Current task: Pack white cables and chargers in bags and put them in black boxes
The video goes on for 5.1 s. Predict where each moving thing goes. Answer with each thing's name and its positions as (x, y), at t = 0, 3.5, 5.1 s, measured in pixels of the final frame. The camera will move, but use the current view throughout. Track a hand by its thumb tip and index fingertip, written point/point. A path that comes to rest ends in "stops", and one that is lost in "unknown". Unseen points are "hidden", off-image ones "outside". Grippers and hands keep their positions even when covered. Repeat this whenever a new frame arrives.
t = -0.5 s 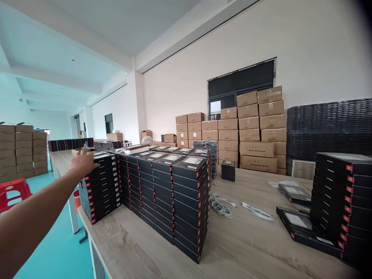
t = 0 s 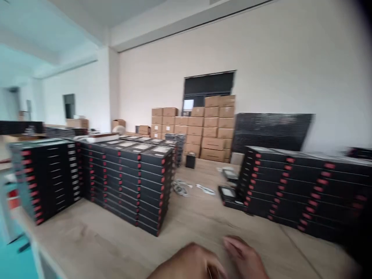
black retail box with window: hidden (212, 240) (189, 240)
right hand: (226, 239)/(224, 244) (229, 250)/(235, 247) (210, 198)/(212, 195)

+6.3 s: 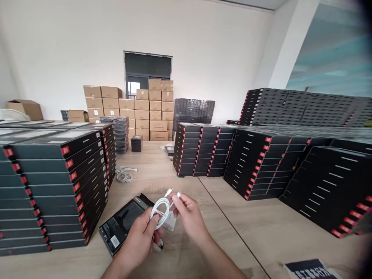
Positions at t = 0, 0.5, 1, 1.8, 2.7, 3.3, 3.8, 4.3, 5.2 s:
clear plastic tray with white charger: (166, 228) (166, 228) (166, 228) (166, 228) (166, 228) (166, 228) (166, 228) (167, 223) (166, 212)
coiled white cable: (161, 211) (159, 210) (157, 210) (159, 219) (161, 209) (156, 208) (157, 199) (180, 204) (189, 206)
left hand: (162, 213)/(164, 222) (159, 210)/(161, 219) (157, 206)/(158, 216) (162, 220)/(165, 226) (162, 207)/(164, 213) (157, 202)/(159, 212) (153, 204)/(159, 206) (161, 225)/(166, 204) (165, 216)/(157, 205)
right hand: (173, 195)/(168, 199) (168, 199)/(168, 213) (167, 206)/(162, 207) (168, 201)/(164, 199) (174, 203)/(162, 194) (170, 206)/(160, 206) (170, 201)/(164, 193) (180, 194)/(182, 188) (192, 185)/(190, 189)

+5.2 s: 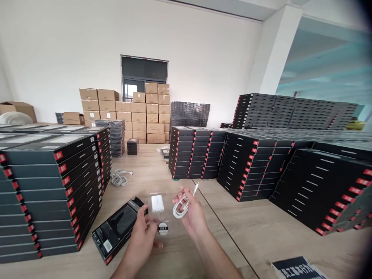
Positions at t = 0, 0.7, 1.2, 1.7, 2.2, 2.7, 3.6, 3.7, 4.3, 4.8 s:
clear plastic tray with white charger: (159, 214) (148, 208) (150, 208) (138, 205) (141, 205) (140, 207) (146, 207) (146, 206) (137, 205) (135, 205)
coiled white cable: (181, 207) (176, 204) (172, 209) (153, 214) (154, 215) (152, 218) (156, 215) (156, 215) (147, 218) (148, 215)
left hand: (158, 218)/(151, 207) (156, 215)/(149, 205) (161, 219)/(156, 203) (148, 209)/(145, 202) (152, 209)/(147, 198) (151, 212)/(151, 203) (154, 226)/(153, 200) (153, 226)/(154, 201) (143, 214)/(142, 192) (143, 211)/(142, 191)
right hand: (184, 187)/(182, 190) (184, 186)/(179, 191) (179, 189)/(173, 197) (159, 200)/(157, 191) (158, 205)/(156, 198) (158, 208)/(156, 203) (157, 211)/(155, 199) (157, 211)/(155, 199) (153, 207)/(153, 196) (160, 202)/(157, 196)

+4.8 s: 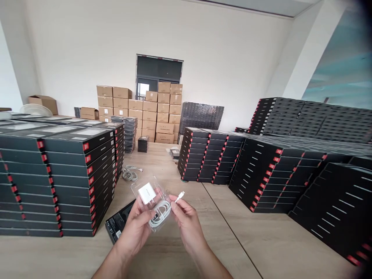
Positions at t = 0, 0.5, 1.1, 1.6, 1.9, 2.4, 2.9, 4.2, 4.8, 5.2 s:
black retail box with window: (120, 223) (120, 223) (120, 223) (120, 223) (120, 223) (120, 223) (120, 223) (131, 217) (148, 222) (142, 213)
clear plastic tray with white charger: (151, 201) (157, 207) (157, 213) (154, 215) (153, 215) (153, 215) (148, 208) (172, 219) (174, 193) (174, 191)
coiled white cable: (160, 213) (164, 221) (162, 229) (158, 232) (156, 229) (156, 230) (151, 222) (168, 233) (163, 194) (163, 194)
left hand: (157, 209)/(155, 189) (163, 215)/(160, 196) (164, 222)/(165, 199) (156, 224)/(159, 200) (154, 223)/(156, 196) (153, 224)/(155, 196) (148, 219)/(151, 197) (156, 215)/(153, 202) (153, 236)/(160, 210) (149, 219)/(152, 189)
right hand: (172, 203)/(169, 196) (174, 201)/(171, 190) (174, 206)/(164, 196) (167, 209)/(158, 198) (167, 216)/(158, 196) (166, 210)/(158, 195) (161, 215)/(162, 196) (185, 199)/(184, 195) (188, 197)/(190, 191) (187, 196)/(190, 186)

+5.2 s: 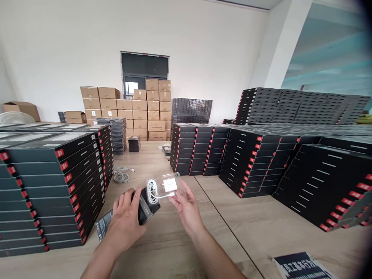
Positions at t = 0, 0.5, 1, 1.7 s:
black retail box with window: (131, 213) (139, 217) (156, 221) (153, 218)
clear plastic tray with white charger: (164, 188) (161, 203) (159, 203) (157, 219)
coiled white cable: (153, 191) (152, 210) (156, 213) (165, 218)
left hand: (140, 218)/(143, 188) (142, 229)/(149, 190) (165, 225)/(144, 189) (144, 206)/(144, 202)
right hand: (177, 191)/(180, 180) (170, 201)/(167, 195) (180, 186)/(172, 186) (169, 202)/(173, 199)

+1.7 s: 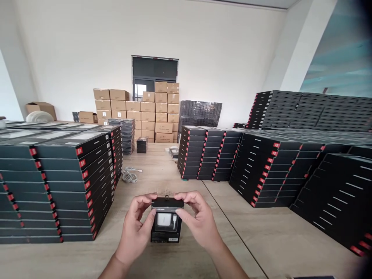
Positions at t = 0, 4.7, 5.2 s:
black retail box with window: (353, 160) (353, 160) outside
right hand: (178, 205)/(183, 203) (297, 185)/(285, 169) outside/(370, 162)

